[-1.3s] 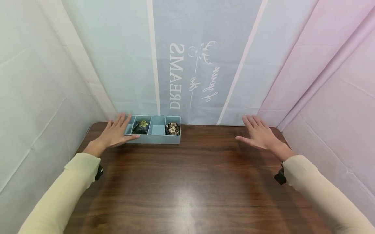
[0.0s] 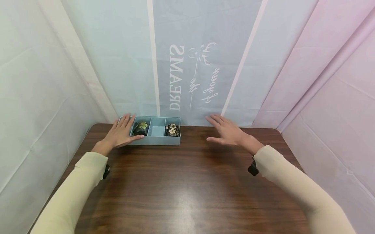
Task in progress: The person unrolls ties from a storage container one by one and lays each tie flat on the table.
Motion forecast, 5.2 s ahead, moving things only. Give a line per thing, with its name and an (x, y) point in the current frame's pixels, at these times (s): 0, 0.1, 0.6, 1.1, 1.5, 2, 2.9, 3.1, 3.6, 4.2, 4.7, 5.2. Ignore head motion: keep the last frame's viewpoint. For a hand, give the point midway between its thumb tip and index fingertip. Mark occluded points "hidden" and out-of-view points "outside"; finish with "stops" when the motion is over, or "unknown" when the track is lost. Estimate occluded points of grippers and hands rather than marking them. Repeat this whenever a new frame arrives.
right hand: (210, 128) (207, 128) (195, 128) (184, 128) (176, 128) (171, 130) (171, 132) (171, 132) (172, 131) (172, 130) (172, 129) (173, 126)

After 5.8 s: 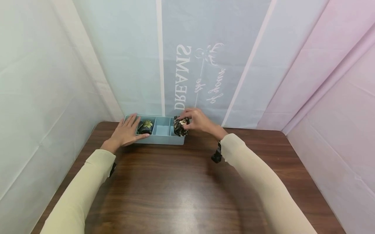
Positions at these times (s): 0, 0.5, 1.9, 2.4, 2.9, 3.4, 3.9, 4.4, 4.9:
dark brown floral tie: (181, 126) (189, 129) (203, 152) (201, 156) (200, 160) (199, 163) stops
left hand: (145, 126) (145, 126) (145, 126) (163, 132) (179, 148) (190, 157) (197, 161) stops
right hand: (182, 123) (190, 126) (204, 149) (202, 155) (201, 159) (200, 162) (199, 162) (201, 162) (203, 162)

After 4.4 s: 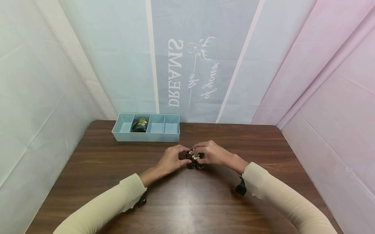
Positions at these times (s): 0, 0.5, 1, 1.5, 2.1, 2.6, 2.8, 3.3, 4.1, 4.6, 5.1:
left hand: (193, 158) (191, 159) (190, 163) (189, 165) (186, 165) (181, 166) (181, 166) (188, 163) (199, 164) (197, 165) (193, 166)
right hand: (196, 158) (198, 158) (200, 157) (204, 161) (204, 159) (205, 158) (211, 157) stops

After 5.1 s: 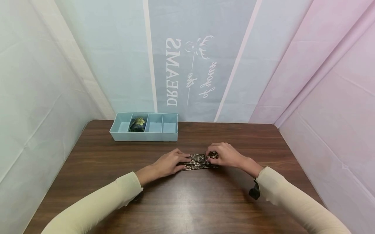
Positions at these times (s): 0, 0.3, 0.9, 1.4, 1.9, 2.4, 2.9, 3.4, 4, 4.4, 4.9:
left hand: (192, 165) (189, 165) (183, 165) (179, 166) (177, 165) (179, 165) (193, 162) (199, 166) (199, 165) (196, 166) (190, 166)
right hand: (210, 159) (210, 159) (211, 160) (216, 158) (225, 159) (222, 161) (220, 160) (219, 160) (220, 160) (221, 160) (224, 161)

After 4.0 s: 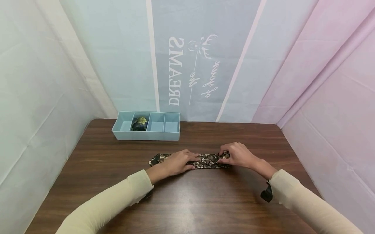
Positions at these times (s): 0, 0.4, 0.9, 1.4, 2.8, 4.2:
dark brown floral tie: (201, 161) (199, 162) (195, 162) (192, 163) (187, 163) (199, 163)
left hand: (201, 165) (198, 165) (192, 166) (187, 167) (182, 168) (198, 166)
right hand: (222, 160) (223, 160) (226, 161) (225, 164) (233, 162) (228, 161)

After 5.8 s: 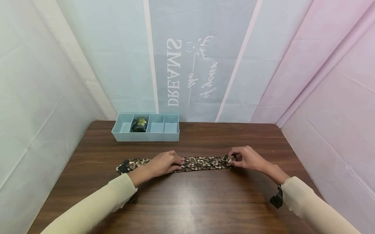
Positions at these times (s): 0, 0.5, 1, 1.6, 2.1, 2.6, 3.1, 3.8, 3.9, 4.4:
dark brown floral tie: (187, 164) (182, 164) (180, 164) (194, 164) (196, 164) (196, 164) (193, 164) (188, 165) (186, 165) (184, 165)
left hand: (185, 168) (179, 167) (178, 166) (194, 165) (196, 168) (195, 167) (192, 168) (186, 169) (185, 169) (182, 169)

